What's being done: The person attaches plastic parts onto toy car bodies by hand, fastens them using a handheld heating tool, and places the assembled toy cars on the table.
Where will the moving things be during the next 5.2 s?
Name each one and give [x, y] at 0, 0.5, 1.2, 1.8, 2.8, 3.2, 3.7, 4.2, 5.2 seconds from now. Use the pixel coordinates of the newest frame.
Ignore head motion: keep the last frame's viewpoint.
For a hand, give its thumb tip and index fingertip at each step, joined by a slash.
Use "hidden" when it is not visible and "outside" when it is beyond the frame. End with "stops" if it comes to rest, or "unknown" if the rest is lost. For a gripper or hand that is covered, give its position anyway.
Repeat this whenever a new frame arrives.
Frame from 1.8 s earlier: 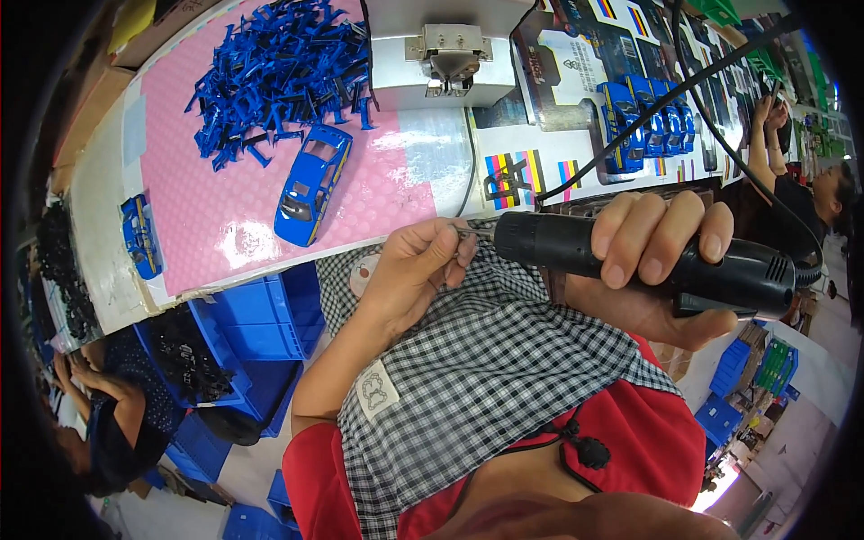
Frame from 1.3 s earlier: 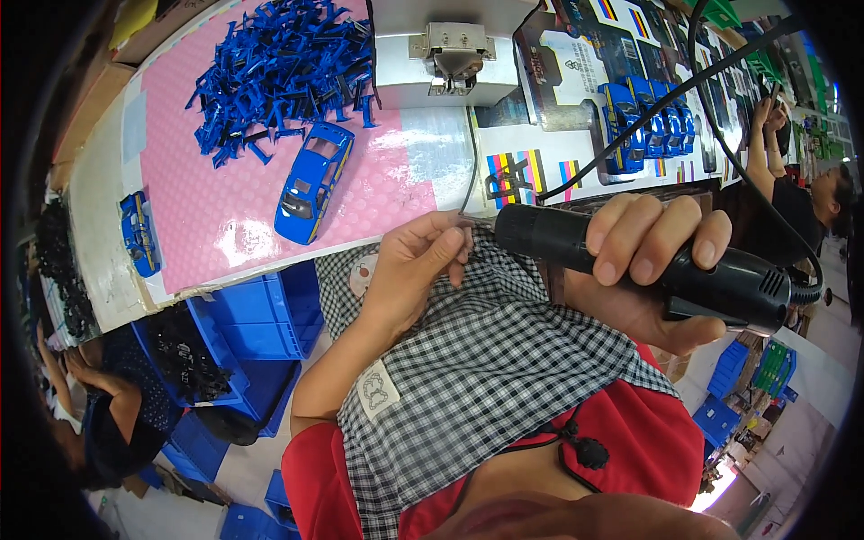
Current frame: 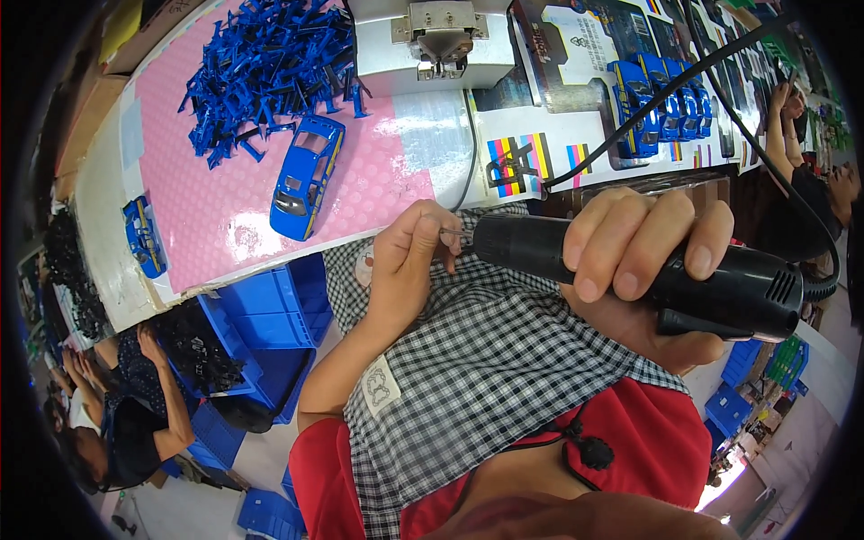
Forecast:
black corded handheld tool: [640, 269] [654, 248] [679, 229] [680, 230] [667, 231] [667, 226] [662, 205] [559, 139] [546, 123]
blue toy car body: [306, 178] [314, 170] [347, 206] [347, 206] [347, 206] [356, 181] [391, 219] [396, 214] [407, 210]
small blue plastic spoiler: hidden hidden hidden [264, 167] [353, 142] hidden hidden hidden hidden
left hand: [427, 212]/[455, 229] [334, 190]/[288, 154] [261, 170]/[256, 145] [265, 172]/[260, 155] [344, 142]/[353, 131] [378, 197]/[355, 134] [386, 159]/[419, 139] [401, 159]/[435, 139] [413, 162]/[439, 143]
right hand: [705, 386]/[705, 268] [719, 356]/[722, 238] [760, 320]/[734, 208] [761, 323]/[738, 207] [731, 317]/[717, 214] [743, 311]/[715, 202] [772, 338]/[751, 172] [667, 211]/[581, 61] [652, 232]/[568, 52]

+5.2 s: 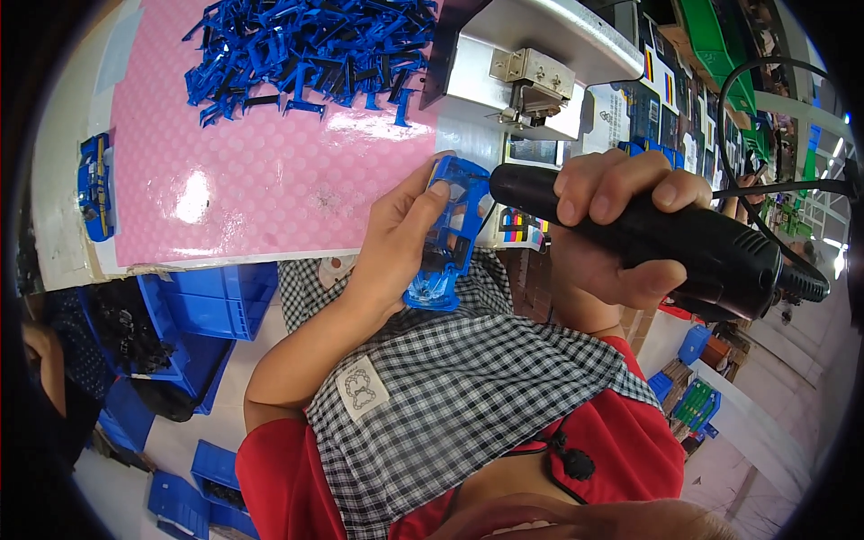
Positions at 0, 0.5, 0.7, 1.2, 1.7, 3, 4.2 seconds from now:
black corded handheld tool: [635, 231] [639, 237] [641, 238] [637, 234] [743, 198] [637, 210] [707, 171]
blue toy car body: [447, 234] [448, 234] [449, 234] [449, 233] [461, 236] [442, 233] [465, 239]
right hand: [678, 313]/[662, 189] [687, 324]/[670, 198] [688, 325]/[672, 199] [679, 324]/[663, 198] [776, 280]/[792, 229] [650, 241]/[636, 146] [776, 214]/[742, 135]

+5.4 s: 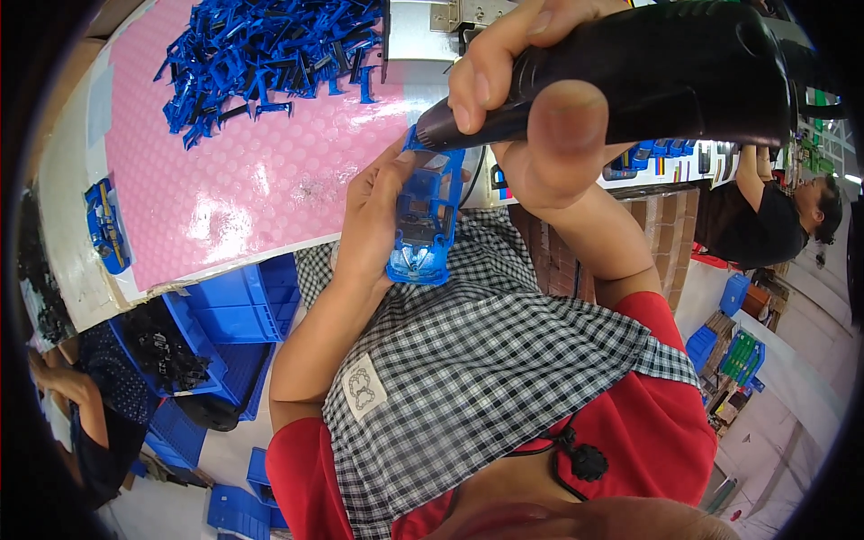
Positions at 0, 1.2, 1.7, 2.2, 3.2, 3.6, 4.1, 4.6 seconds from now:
black corded handheld tool: [601, 84] [660, 30] [611, 75] [597, 64] [680, 213] [721, 261] [709, 151] [625, 114]
blue toy car body: [427, 212] [418, 204] [424, 209] [425, 210] [231, 193] [79, 243] stops
blue toy car body: hidden hidden [642, 116] [642, 116] [642, 116] [642, 116] [599, 99] [478, 94]
left hand: [409, 153]/[435, 135] [401, 153]/[426, 134] [399, 152]/[426, 135] [400, 151]/[429, 136] [252, 189]/[221, 148] [168, 153]/[120, 123] [563, 137]/[615, 96] [459, 137]/[465, 63]
right hand: [538, 98]/[554, 7] [789, 59]/outside [424, 171]/[473, 83] [435, 94]/[491, 63] [687, 300]/[703, 198] [694, 274]/[718, 230] [709, 123]/[707, 127] [605, 92]/[621, 92]

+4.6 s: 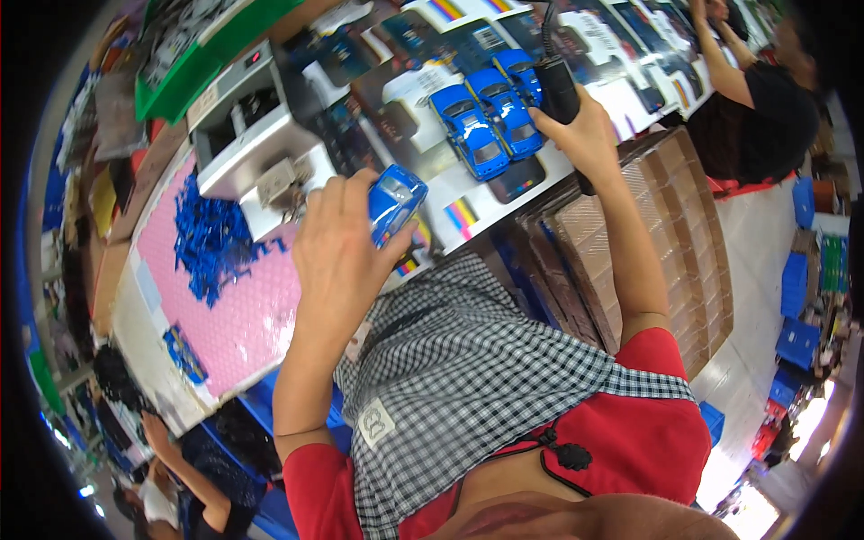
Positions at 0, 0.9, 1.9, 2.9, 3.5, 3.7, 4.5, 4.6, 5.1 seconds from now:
black corded handheld tool: [568, 119] [386, 294] [418, 271] [454, 278] [423, 293] [409, 311] [256, 256] [279, 281] [313, 273]
blue toy car body: [389, 207] [342, 297] [342, 297] [342, 297] [340, 295] [336, 286] [357, 301] [355, 301] [349, 306]
small blue plastic spoiler: hidden hidden [290, 273] [316, 257] hidden hidden hidden hidden hidden
left hand: [404, 232]/[376, 183] [273, 266]/[263, 255] [288, 281]/[287, 265] [312, 266]/[309, 253] [358, 294]/[318, 263] [353, 305]/[329, 268] [342, 273]/[358, 240] [338, 271]/[359, 239] unknown
right hand: [537, 110]/[558, 98] [364, 329]/[373, 261] [385, 303]/[406, 235] [389, 316]/[402, 251] [376, 342]/[358, 291] [381, 351]/[369, 302] [221, 264]/[236, 191] [252, 296]/[269, 217] [289, 289]/[301, 222]

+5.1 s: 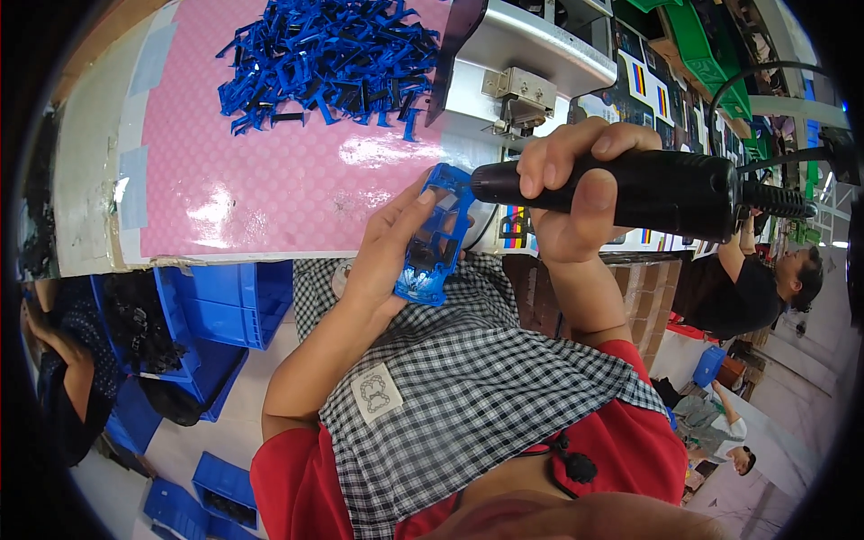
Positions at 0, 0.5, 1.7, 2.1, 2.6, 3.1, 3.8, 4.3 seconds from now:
black corded handheld tool: [609, 190] [605, 187] [657, 162] [609, 162] [581, 139] [655, 266] [704, 284] [714, 295]
blue toy car body: [435, 234] [435, 233] [440, 236] [440, 237] [439, 240] [392, 254] [235, 151] [235, 151]
blue toy car body: [610, 170] [610, 170] [610, 170] [610, 170] [610, 170] [610, 170] [610, 170] [594, 159]
right hand: [588, 184]/[599, 141] [598, 183]/[603, 143] [675, 173]/[652, 112] [563, 166]/[581, 110] [458, 195]/[481, 123] [680, 330]/[680, 253] [682, 244]/[713, 256] [696, 255]/[723, 266]

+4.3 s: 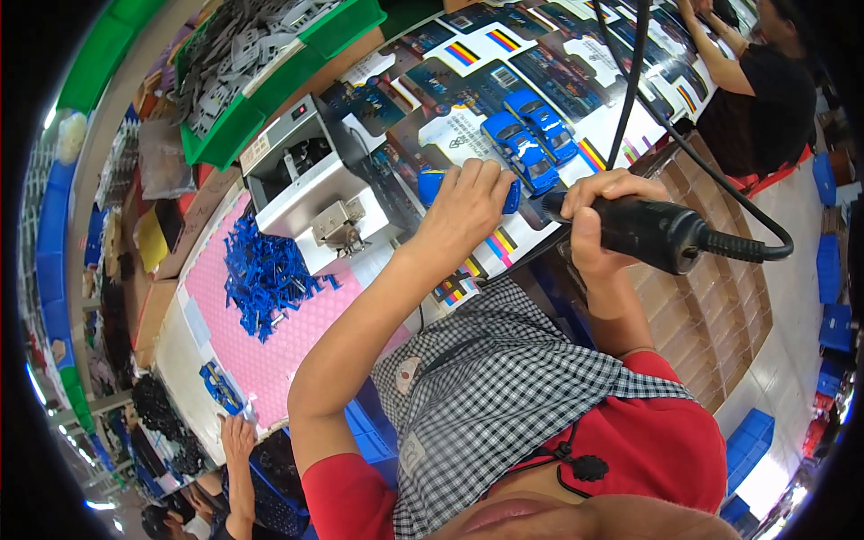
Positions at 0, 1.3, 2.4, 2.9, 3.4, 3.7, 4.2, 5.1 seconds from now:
black corded handheld tool: [628, 225] [408, 343] [460, 336] [462, 339] [438, 339] [416, 340] [317, 301] [326, 268]
blue toy car body: [467, 190] [356, 341] [356, 341] [356, 341] [356, 341] [348, 331] [369, 344] [395, 329]
small blue plastic spoiler: hidden [289, 319] [329, 310] [331, 310] hidden hidden hidden hidden
left hand: [495, 213]/[509, 177] [296, 324]/[289, 317] [321, 321]/[322, 310] [322, 319]/[322, 309] [347, 328]/[326, 311] [360, 344]/[335, 315] [339, 330]/[353, 299] [366, 314]/[373, 286]
right hand: [561, 212]/[614, 184] [388, 371]/[412, 312] [435, 377]/[440, 323] [435, 380]/[443, 325] [407, 373]/[402, 325] [389, 371]/[380, 330] [327, 339]/[304, 262] [315, 264]/[300, 226]

